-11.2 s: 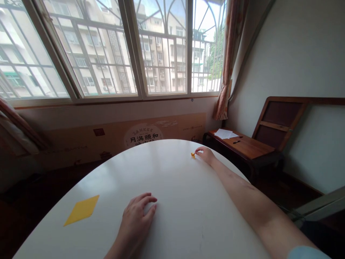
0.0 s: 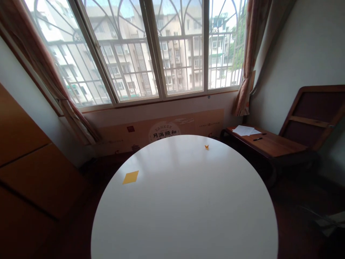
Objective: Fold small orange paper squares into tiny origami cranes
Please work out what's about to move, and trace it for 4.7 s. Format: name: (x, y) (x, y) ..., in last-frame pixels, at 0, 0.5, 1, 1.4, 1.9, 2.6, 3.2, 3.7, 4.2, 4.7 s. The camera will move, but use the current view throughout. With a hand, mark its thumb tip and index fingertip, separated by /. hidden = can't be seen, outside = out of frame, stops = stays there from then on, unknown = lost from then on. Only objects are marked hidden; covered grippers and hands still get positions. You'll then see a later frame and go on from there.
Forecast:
stack of orange paper squares: (131, 177) (131, 177) (132, 178) (134, 177) (134, 176) (177, 178) (178, 175) stops

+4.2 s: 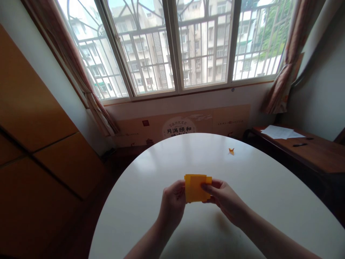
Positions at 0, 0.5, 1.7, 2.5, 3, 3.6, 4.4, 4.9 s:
stack of orange paper squares: (197, 188) (196, 188) (196, 188) (196, 188) (196, 188) (200, 182) (201, 180) (203, 180)
left hand: (191, 189)/(195, 186) (192, 184)/(193, 187) (190, 186)/(193, 191) (187, 189)/(192, 194) (189, 186)/(190, 196) (193, 190)/(191, 176) (193, 191)/(192, 177) (194, 188)/(195, 190)
right hand: (201, 183)/(196, 183) (201, 184)/(197, 187) (204, 188)/(203, 193) (203, 187)/(201, 192) (203, 187)/(204, 196) (206, 179)/(204, 187) (207, 177)/(206, 187) (208, 176)/(203, 182)

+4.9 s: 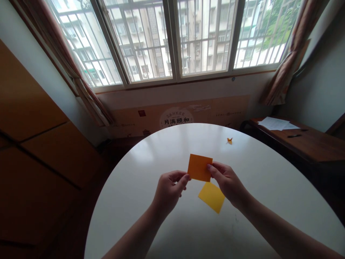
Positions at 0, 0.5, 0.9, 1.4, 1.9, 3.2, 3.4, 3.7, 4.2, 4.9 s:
stack of orange paper squares: (200, 168) (195, 178) stops
right hand: (206, 163)/(201, 170) (200, 173)/(200, 183) (200, 172)/(201, 179) stops

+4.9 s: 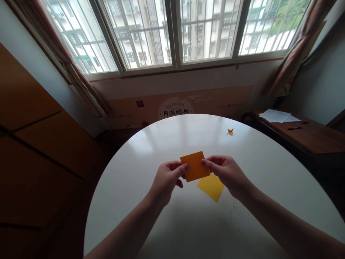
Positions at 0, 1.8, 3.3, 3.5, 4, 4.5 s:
stack of orange paper squares: (195, 166) hidden (134, 159) (136, 161) (126, 166) (126, 166)
single orange paper square: (211, 186) (211, 186) (208, 185) (208, 183) (205, 177) (208, 181)
right hand: (200, 161)/(199, 167) (210, 183)/(203, 175) (217, 196)/(210, 180) (217, 194)/(209, 178) (208, 179)/(208, 175) (208, 182)/(206, 176)

